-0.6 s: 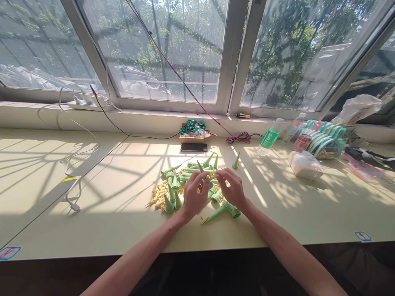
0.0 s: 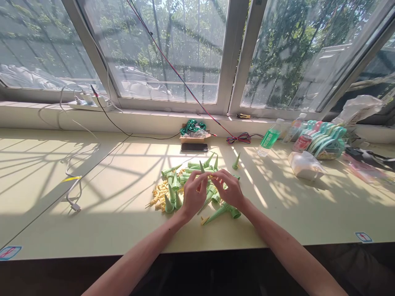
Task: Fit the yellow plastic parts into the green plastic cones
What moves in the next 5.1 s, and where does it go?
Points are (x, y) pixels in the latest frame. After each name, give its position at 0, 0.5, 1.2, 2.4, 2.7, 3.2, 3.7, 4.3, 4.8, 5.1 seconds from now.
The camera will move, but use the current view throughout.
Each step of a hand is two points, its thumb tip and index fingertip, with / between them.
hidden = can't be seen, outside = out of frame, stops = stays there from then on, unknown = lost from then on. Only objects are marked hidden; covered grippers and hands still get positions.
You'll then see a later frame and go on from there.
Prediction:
right hand: (214, 180)/(210, 177) (214, 179)/(212, 181) (212, 180)/(210, 179) (211, 181)/(210, 179) (212, 179)/(213, 185) (212, 181)/(212, 184) (212, 181)/(211, 182) (212, 180)/(212, 182) (211, 180)/(211, 180) (212, 180)/(213, 184)

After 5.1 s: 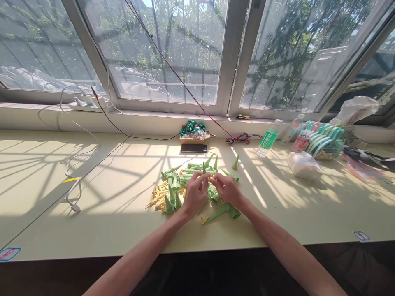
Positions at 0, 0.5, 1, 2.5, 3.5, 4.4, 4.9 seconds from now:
green plastic cone: (204, 169) (203, 168) (205, 168) (203, 168) (206, 168) (211, 179) (228, 164)
left hand: (208, 179)/(214, 176) (208, 180)/(214, 176) (209, 180)/(214, 177) (208, 180)/(213, 176) (208, 180)/(213, 177) (214, 188)/(213, 167) (214, 184)/(215, 177)
right hand: (212, 180)/(213, 184) (211, 181)/(211, 181) (212, 179)/(217, 187) (211, 181)/(213, 184) (212, 181)/(218, 189) (214, 179)/(216, 182) (232, 164)/(232, 164)

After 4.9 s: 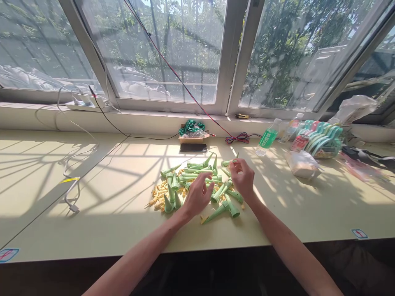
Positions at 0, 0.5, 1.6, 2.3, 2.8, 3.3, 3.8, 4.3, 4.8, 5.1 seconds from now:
green plastic cone: hidden hidden hidden hidden (225, 174) (224, 165) (225, 166) (219, 169) stops
left hand: (213, 183)/(214, 176) (213, 185)/(215, 183) (214, 185)/(216, 184) (213, 185)/(216, 184) (213, 185)/(216, 185) (213, 185)/(216, 185) (214, 184)/(215, 182) (216, 185)/(214, 178) (217, 186)/(216, 180) (216, 185)/(218, 179)
right hand: (231, 163)/(232, 163) (231, 164)/(229, 165) (230, 164)/(229, 161) (229, 175)/(230, 175) (228, 176)/(228, 176) (226, 169)/(226, 170) (226, 166)/(229, 160) (219, 172)/(223, 161) (216, 174)/(216, 173) (216, 174)/(216, 173)

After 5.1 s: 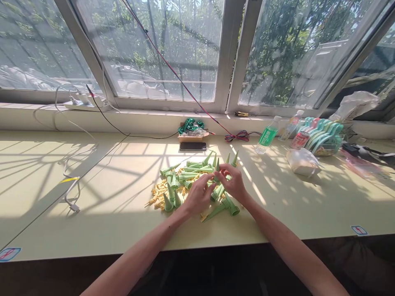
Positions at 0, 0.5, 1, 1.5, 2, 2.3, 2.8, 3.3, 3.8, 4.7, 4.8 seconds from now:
green plastic cone: (217, 168) (218, 167) (216, 168) (206, 166) (203, 165) (205, 164) (205, 165) (207, 166) (208, 167) (204, 165) (204, 165)
small yellow plastic part: hidden hidden hidden hidden hidden hidden hidden hidden (214, 182) (215, 170) (215, 170)
left hand: (216, 184)/(218, 177) (218, 184)/(218, 175) (218, 184)/(215, 175) (212, 178)/(210, 171) (210, 175)/(208, 170) (211, 175)/(208, 171) (211, 176)/(209, 172) (212, 178)/(210, 173) (213, 179)/(211, 174) (210, 174)/(209, 172) (211, 175)/(210, 171)
right hand: (216, 172)/(216, 172) (215, 171)/(216, 172) (215, 173)/(216, 171) (218, 169)/(217, 169) (214, 181)/(212, 185) (214, 183)/(214, 187) (216, 184)/(216, 190) (214, 185)/(216, 190) (212, 185)/(215, 190) (217, 171)/(216, 172) (218, 171)/(217, 171)

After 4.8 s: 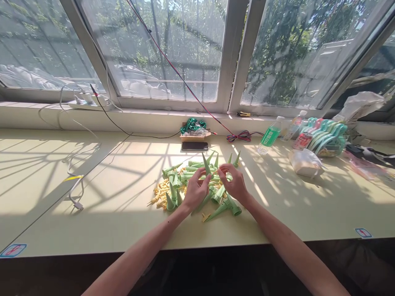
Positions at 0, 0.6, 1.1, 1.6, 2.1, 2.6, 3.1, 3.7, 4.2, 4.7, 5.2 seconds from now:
right hand: (220, 171)/(219, 171) (219, 173)/(217, 172) (219, 173)/(216, 173) (217, 175)/(214, 171) (217, 173)/(216, 174) (218, 172)/(218, 178) (215, 174)/(213, 169) (216, 173)/(213, 169) (216, 173)/(214, 176) (217, 173)/(218, 181) (214, 176)/(213, 171)

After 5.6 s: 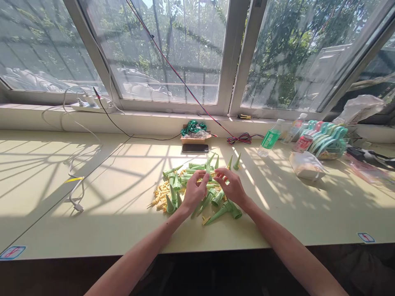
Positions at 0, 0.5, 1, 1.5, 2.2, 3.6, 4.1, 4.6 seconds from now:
left hand: (210, 174)/(209, 176) (215, 179)/(211, 175) (215, 180)/(214, 176) (211, 175)/(210, 178) (214, 178)/(210, 175) (211, 174)/(212, 174) (212, 175)/(211, 176) (216, 181)/(213, 176)
right hand: (216, 177)/(214, 174) (217, 175)/(217, 179) (219, 173)/(220, 181) (216, 176)/(214, 173) (217, 176)/(216, 180) (214, 180)/(214, 175) (215, 178)/(214, 176) (218, 175)/(221, 183)

